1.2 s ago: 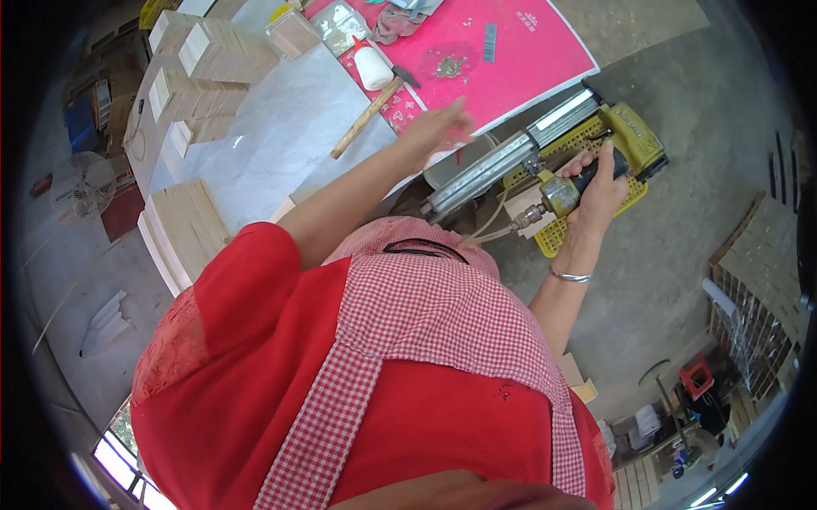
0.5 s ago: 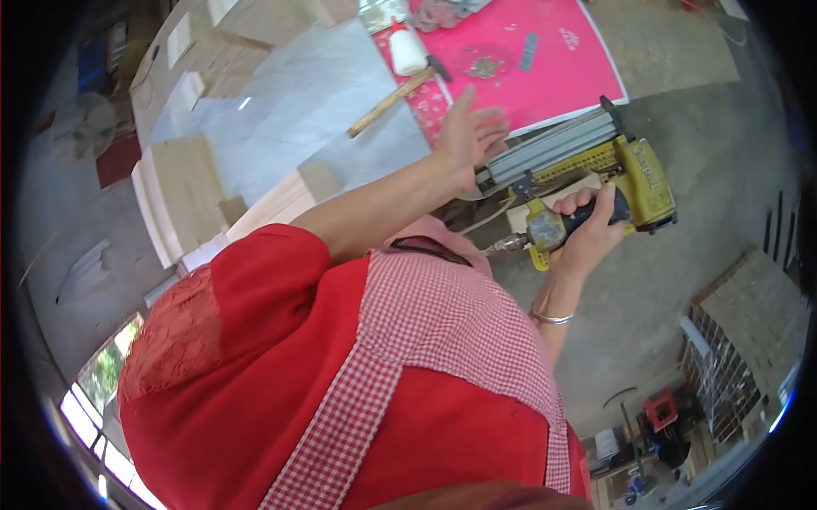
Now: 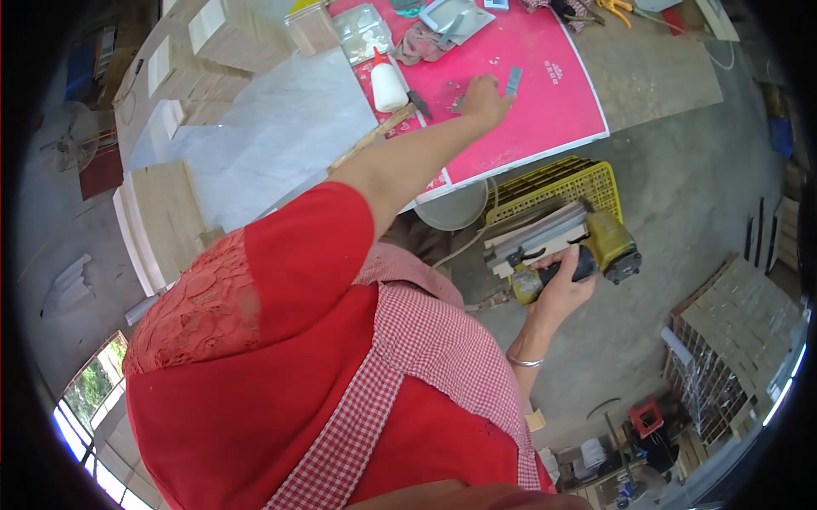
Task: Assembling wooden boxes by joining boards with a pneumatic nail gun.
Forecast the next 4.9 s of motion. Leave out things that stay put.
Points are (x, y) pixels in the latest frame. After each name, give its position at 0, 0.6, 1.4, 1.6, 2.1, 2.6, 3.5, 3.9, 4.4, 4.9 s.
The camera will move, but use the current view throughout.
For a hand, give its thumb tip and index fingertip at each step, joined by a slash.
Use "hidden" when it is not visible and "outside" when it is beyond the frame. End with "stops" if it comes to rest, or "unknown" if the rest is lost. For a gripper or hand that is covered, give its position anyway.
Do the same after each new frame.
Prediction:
yellow pneumatic nail gun: (580, 250) (573, 156) (514, 83) (514, 83) (514, 83) (514, 83) hidden hidden hidden hidden
silver strip of nails: (513, 83) (510, 84) (460, 96) (537, 169) (533, 404) (462, 448) (393, 448) (375, 444) (314, 459) (258, 424)
left hand: (513, 100)/(496, 90) (507, 102)/(498, 100) (470, 124)/(480, 117) (517, 190)/(525, 186) (487, 280)/(489, 274) (589, 374)/(591, 373) (528, 461)/(528, 458) (422, 493)/(419, 493) (352, 486)/(349, 486) (301, 480)/(299, 480)
right hand: (574, 247)/(571, 254) (548, 161)/(581, 154) (510, 100)/(516, 100) (539, 179)/(534, 184) (524, 395)/(522, 395) (453, 437)/(452, 437) (393, 432)/(391, 429) (375, 429)/(373, 425) (316, 445)/(315, 443) (260, 413)/(260, 410)

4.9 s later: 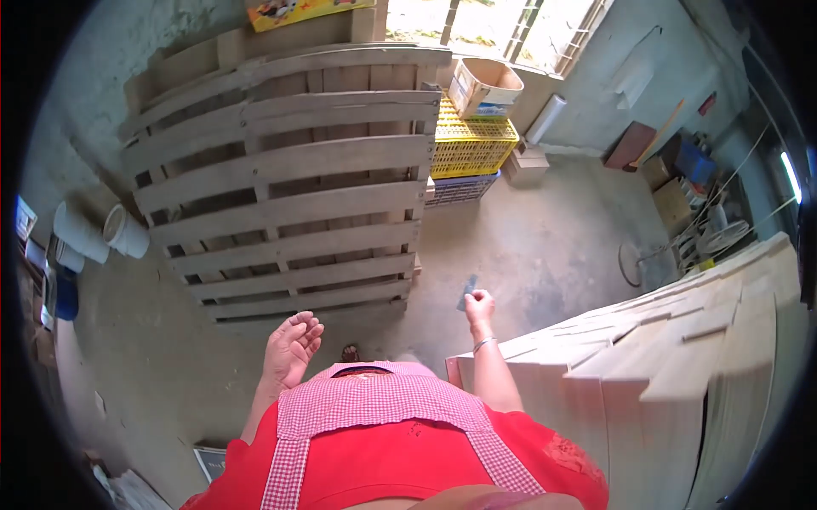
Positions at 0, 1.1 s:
silver strip of nails: (467, 292) (545, 150)
left hand: (302, 326)/(306, 320) (446, 177)/(449, 181)
right hand: (465, 295)/(467, 295) (545, 153)/(545, 154)

